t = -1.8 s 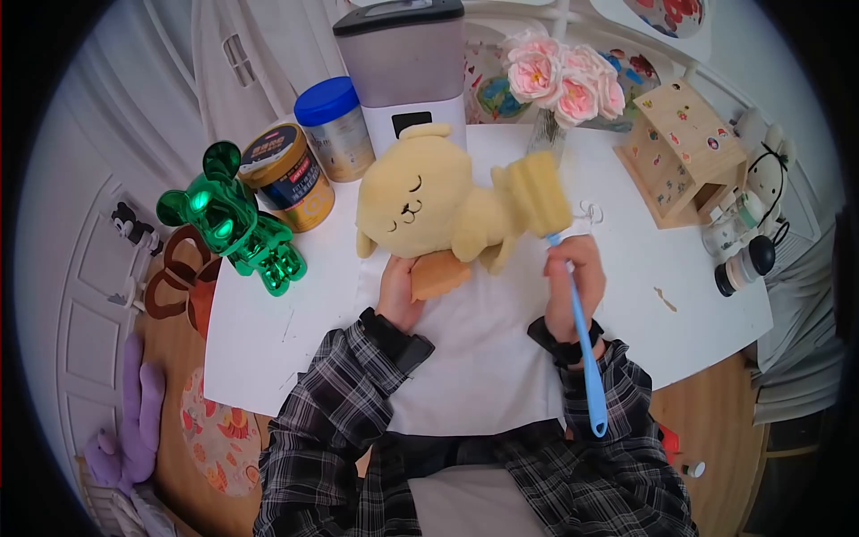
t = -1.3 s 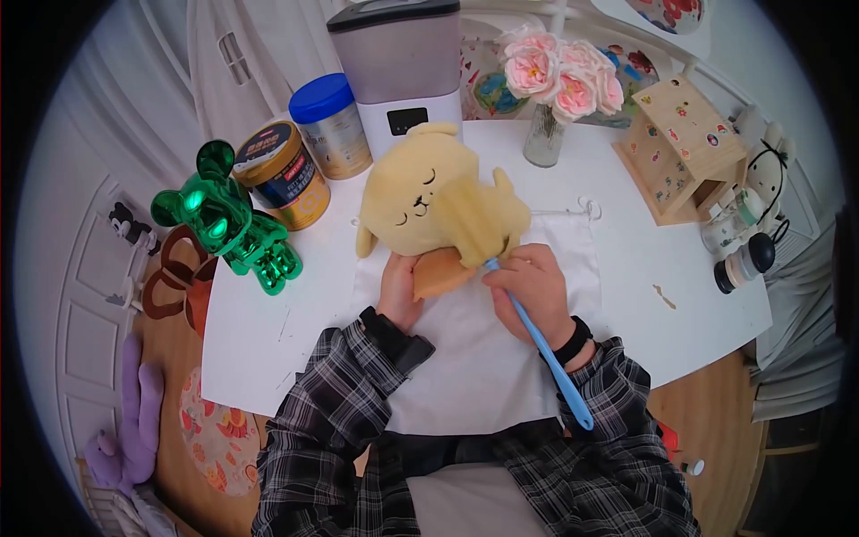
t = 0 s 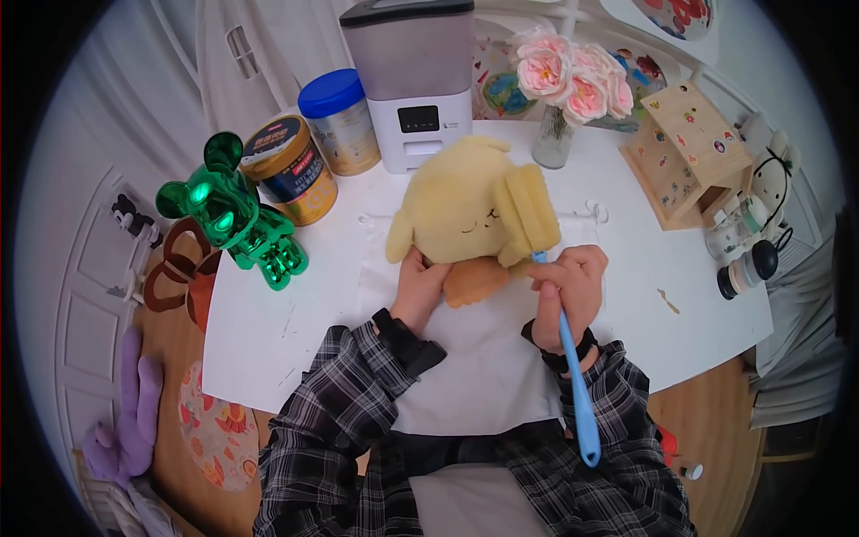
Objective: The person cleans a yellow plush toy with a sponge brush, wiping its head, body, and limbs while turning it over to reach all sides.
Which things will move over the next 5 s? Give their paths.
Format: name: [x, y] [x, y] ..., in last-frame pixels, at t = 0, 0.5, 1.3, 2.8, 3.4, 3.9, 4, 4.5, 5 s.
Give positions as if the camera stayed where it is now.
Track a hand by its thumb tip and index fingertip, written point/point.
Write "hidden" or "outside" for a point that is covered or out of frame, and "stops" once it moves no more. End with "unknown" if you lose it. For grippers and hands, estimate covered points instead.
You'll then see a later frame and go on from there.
yellow sponge brush with blue handle: [549, 279] [523, 283] [522, 321] [538, 255] [555, 251] [552, 256] [532, 263] stops
right hand: [533, 287]/[523, 271] [508, 294]/[501, 279] [501, 326]/[496, 318] [528, 257]/[519, 242] [540, 251]/[537, 249] [533, 252]/[529, 253] [522, 257]/[518, 257] stops

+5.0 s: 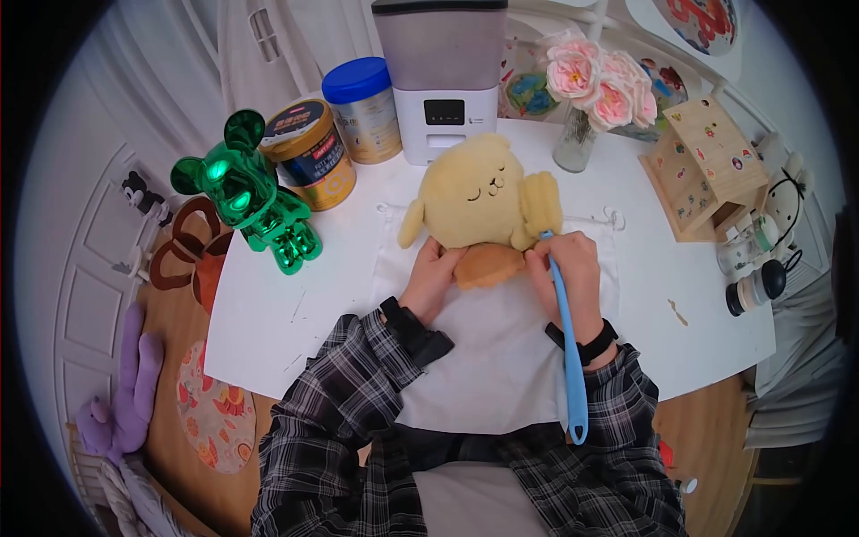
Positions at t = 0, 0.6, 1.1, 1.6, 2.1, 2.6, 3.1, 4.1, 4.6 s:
yellow sponge brush with blue handle: [553, 260] [576, 254] [574, 246] [561, 254] [554, 261] [554, 266] [551, 271] [566, 263] [551, 297]
right hand: [538, 260]/[541, 260] [560, 249]/[565, 251] [549, 251]/[555, 246] [535, 262]/[537, 244] [537, 257]/[536, 253] [542, 262]/[539, 254] [530, 270]/[528, 256] [553, 262]/[552, 254] [536, 296]/[533, 294]

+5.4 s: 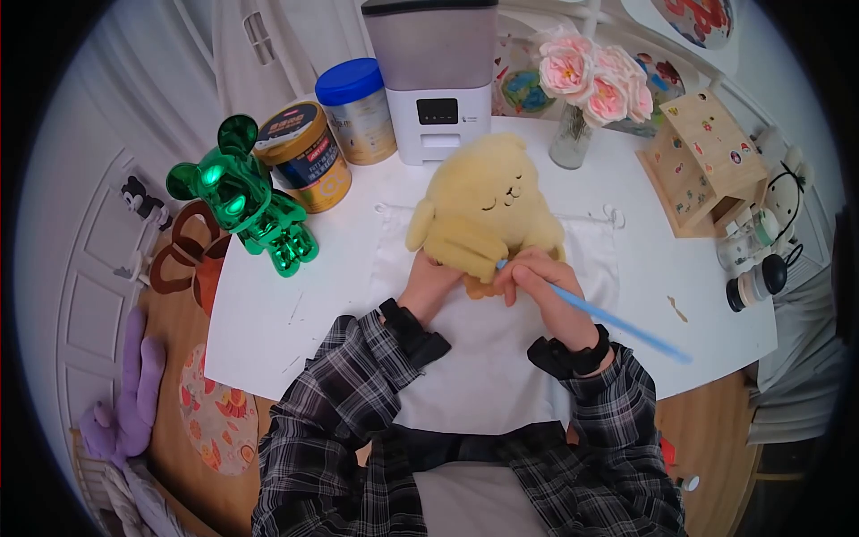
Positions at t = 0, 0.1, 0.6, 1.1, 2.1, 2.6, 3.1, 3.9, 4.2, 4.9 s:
yellow plush dog: [489, 209] [489, 212] [499, 215] [499, 216] [496, 219] [509, 222] [503, 225] [497, 221] [493, 216] [480, 208]
yellow sponge brush with blue handle: [526, 275] [537, 276] [576, 270] [588, 258] [582, 261] [573, 274] [569, 228] [605, 243] [617, 238] [615, 238]
left hand: [477, 258]/[475, 235] [479, 260]/[474, 234] [483, 260]/[477, 230] [479, 260]/[474, 232] [478, 261]/[474, 230] [481, 262]/[480, 235] [484, 266]/[477, 230] [475, 260]/[472, 231] [466, 253]/[467, 229] [458, 247]/[456, 221]
right hand: [527, 263]/[506, 286] [542, 261]/[521, 289] [568, 248]/[550, 283] [582, 238]/[564, 261] [586, 245]/[563, 260] [578, 248]/[561, 279] [578, 239]/[546, 218] [613, 223]/[595, 232] [622, 220]/[620, 214] [620, 222]/[608, 219]

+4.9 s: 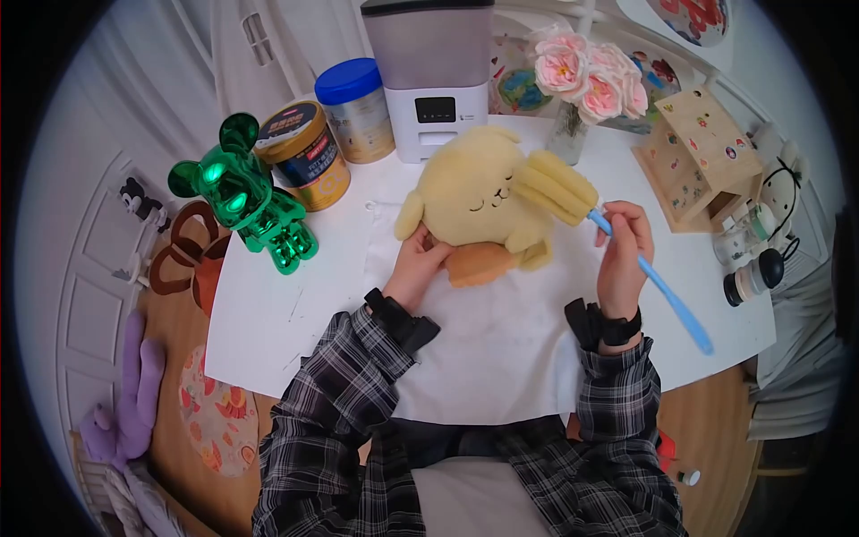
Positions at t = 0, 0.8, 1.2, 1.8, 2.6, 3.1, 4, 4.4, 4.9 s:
yellow sponge brush with blue handle: [609, 231] [604, 234] [586, 234] [594, 221] [595, 232] [599, 241] [607, 243] [611, 230] [599, 221]
right hand: [614, 215]/[602, 212] [610, 218]/[601, 218] [592, 216]/[585, 212] [601, 207]/[589, 205] [603, 213]/[590, 204] [607, 222]/[595, 207] [612, 225]/[600, 223] [621, 214]/[608, 205] [592, 224]/[585, 223]

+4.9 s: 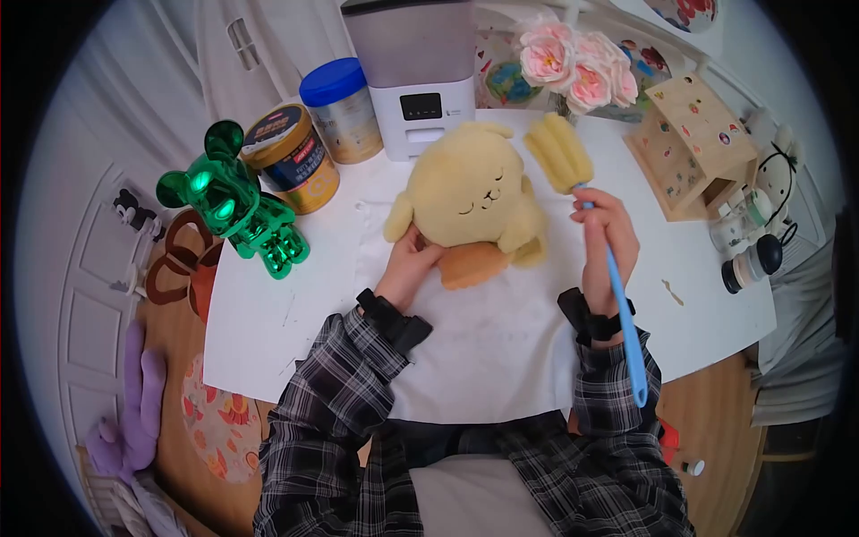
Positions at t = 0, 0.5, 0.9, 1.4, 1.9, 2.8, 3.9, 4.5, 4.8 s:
yellow plush dog: [468, 201] [468, 202] [470, 205] [483, 211] [472, 199] [433, 186] [437, 198] [431, 199] [440, 210]
yellow sponge brush with blue handle: [591, 212] [549, 231] [517, 240] [510, 282] [605, 221] [557, 212] [577, 215] [565, 216] [594, 213]
left hand: [446, 244]/[445, 217] [448, 245]/[445, 217] [450, 245]/[446, 216] [457, 245]/[452, 217] [433, 232]/[442, 217] [405, 226]/[411, 206] [405, 235]/[414, 216] stops
right hand: [583, 215]/[576, 215] [551, 236]/[548, 245] [495, 270]/[493, 247] [492, 296]/[497, 298] [623, 222]/[608, 198] [574, 202]/[541, 198] [582, 208]/[558, 198] [575, 210]/[556, 204] [595, 205]/[576, 198]

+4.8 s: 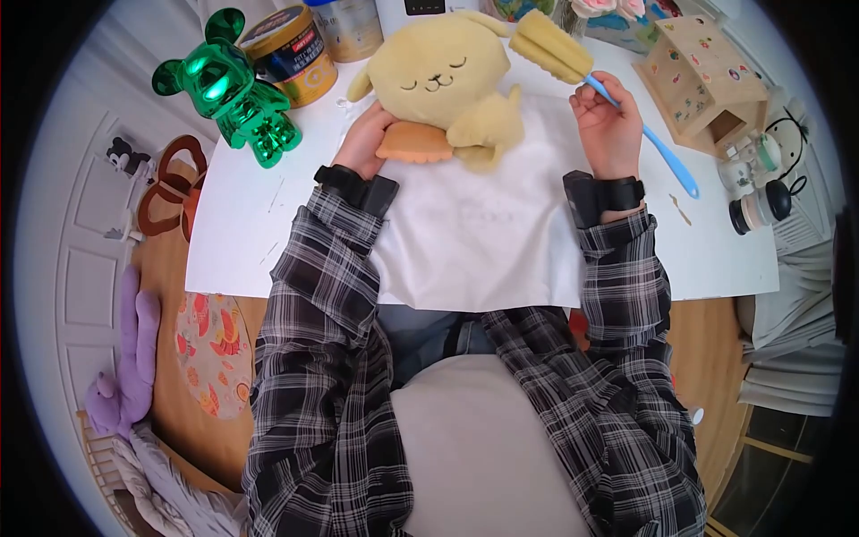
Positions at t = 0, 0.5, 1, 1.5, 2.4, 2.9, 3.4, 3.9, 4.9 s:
yellow sponge brush with blue handle: [601, 91] [604, 99] [611, 104] [613, 103] [580, 106] [580, 98] [577, 96] [595, 95] [609, 112]
right hand: [601, 84]/[582, 76] [605, 89]/[586, 81] [613, 89]/[598, 83] [615, 90]/[600, 82] [580, 93]/[566, 89] [584, 85]/[567, 79] [586, 82]/[563, 80] [595, 80]/[575, 73] [610, 93]/[597, 81]

